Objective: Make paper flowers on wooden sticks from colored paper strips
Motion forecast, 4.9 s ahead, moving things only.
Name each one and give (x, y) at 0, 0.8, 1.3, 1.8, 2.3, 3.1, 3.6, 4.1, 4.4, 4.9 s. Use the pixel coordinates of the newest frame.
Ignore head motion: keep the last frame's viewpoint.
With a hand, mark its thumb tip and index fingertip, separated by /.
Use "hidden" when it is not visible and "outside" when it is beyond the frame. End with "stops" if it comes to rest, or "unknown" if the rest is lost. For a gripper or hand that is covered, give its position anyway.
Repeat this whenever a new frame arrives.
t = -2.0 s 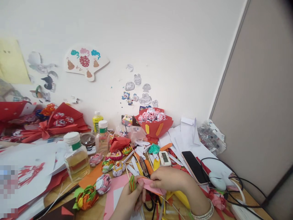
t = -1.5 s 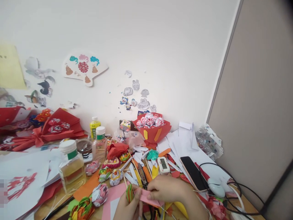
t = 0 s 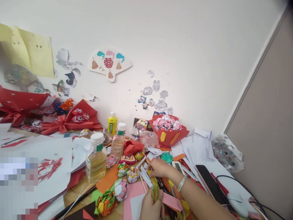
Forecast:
bundle of folded colored paper strips: (155, 192) (155, 192) (150, 187) (148, 186) (147, 186) (145, 183) (145, 184) (143, 182) (144, 182) (145, 184)
folded yellow paper strip: hidden (154, 166) (163, 193) (162, 192) (164, 190) (163, 187) (163, 186) (161, 185) (162, 186) (164, 191)
left hand: (162, 188)/(162, 197) (164, 187)/(162, 197) (161, 183)/(160, 191) (157, 183)/(161, 199) (156, 180)/(159, 186) (156, 178)/(156, 191) (157, 179)/(158, 193) (156, 176)/(159, 196) (157, 179)/(157, 192) unknown
right hand: (150, 178)/(148, 171) (154, 160)/(153, 161) (164, 192)/(165, 193) (161, 189)/(164, 195) (166, 186)/(167, 195) (169, 187)/(167, 186) (169, 185)/(169, 186) (168, 184)/(168, 184) (168, 185)/(163, 185) (175, 176)/(172, 181)

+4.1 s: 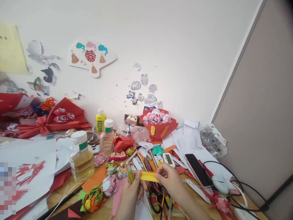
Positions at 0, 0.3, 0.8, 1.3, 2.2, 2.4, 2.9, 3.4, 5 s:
bundle of folded colored paper strips: (130, 176) (131, 176) (134, 178) (136, 179) (134, 177) (132, 176) (134, 178) (137, 178) hidden
folded yellow paper strip: (149, 177) (151, 178) (152, 182) (154, 187) (152, 185) (152, 183) (154, 185) (152, 184) hidden
folded orange paper strip: hidden hidden (154, 170) (155, 170) (153, 179) (154, 178) (154, 179) (159, 181) hidden
right hand: (157, 175)/(157, 176) (156, 176)/(153, 176) (163, 167)/(161, 172) (152, 163)/(150, 164) (162, 186)/(159, 180) (164, 184)/(160, 180) (161, 177)/(155, 179) (160, 180)/(157, 181) (88, 200)/(89, 205)

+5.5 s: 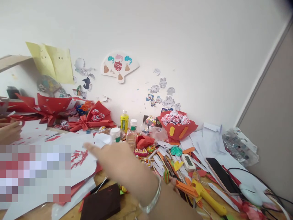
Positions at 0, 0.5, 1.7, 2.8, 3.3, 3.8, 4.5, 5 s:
bundle of folded colored paper strips: hidden (164, 175) (170, 178) (168, 176) (174, 181) (177, 181) (183, 191) (187, 201)
right hand: (98, 161)/(96, 159) (169, 176)/(164, 177) (188, 190)/(178, 182) (183, 190)/(176, 192) (191, 192)/(182, 189) (186, 196)/(176, 186) (193, 188)/(184, 178) (193, 191)/(190, 192)

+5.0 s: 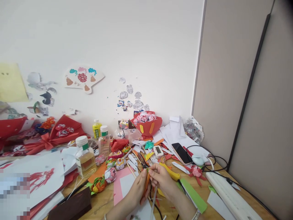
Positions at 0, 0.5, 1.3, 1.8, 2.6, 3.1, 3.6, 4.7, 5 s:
bundle of folded colored paper strips: (147, 179) (149, 180) (153, 169) (153, 170) (144, 160) (144, 159) (148, 162) (144, 161) (151, 165)
thin tying wire: hidden hidden hidden hidden hidden hidden (170, 138) (152, 155) hidden
left hand: (146, 169)/(152, 186) (152, 170)/(154, 182) (154, 175)/(155, 181) (145, 177)/(150, 178) (144, 164)/(143, 171) (144, 164)/(144, 170) (147, 167)/(148, 174) (144, 164)/(145, 173) (151, 170)/(151, 177)

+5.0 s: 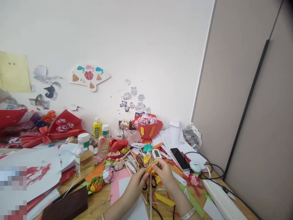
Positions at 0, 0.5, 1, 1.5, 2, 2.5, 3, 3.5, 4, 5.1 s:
bundle of folded colored paper strips: (151, 168) (144, 166) (141, 164) (126, 154) (145, 161) (149, 169) (151, 170) (142, 162) (148, 163) (149, 163)
thin tying wire: hidden hidden hidden (161, 155) hidden hidden hidden (152, 159) hidden hidden
left hand: (151, 172)/(150, 180) (146, 166)/(145, 173) (145, 165)/(144, 170) (130, 155)/(131, 158) (144, 166)/(143, 172) (146, 174)/(148, 174) (148, 175)/(152, 172) (144, 165)/(144, 165) (148, 169)/(147, 169) (146, 173)/(147, 163)
right hand: (152, 164)/(152, 166) (145, 173)/(146, 169) (143, 177)/(141, 173) (163, 158)/(162, 155) (150, 165)/(149, 171) (150, 165)/(150, 165) (152, 164)/(153, 164) (156, 161)/(153, 164) (149, 166)/(148, 176) (149, 165)/(148, 167)

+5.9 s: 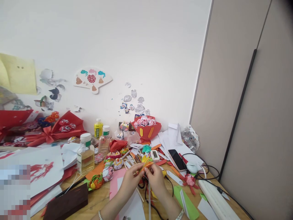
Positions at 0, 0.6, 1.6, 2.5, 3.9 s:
left hand: (146, 169)/(148, 166) (144, 170)/(143, 163) (144, 170)/(143, 167) (145, 172)/(147, 171) (145, 169)/(143, 171)
right hand: (146, 168)/(145, 169) (145, 168)/(145, 169) (145, 168)/(145, 175) (146, 167)/(147, 174) (144, 170)/(148, 172)

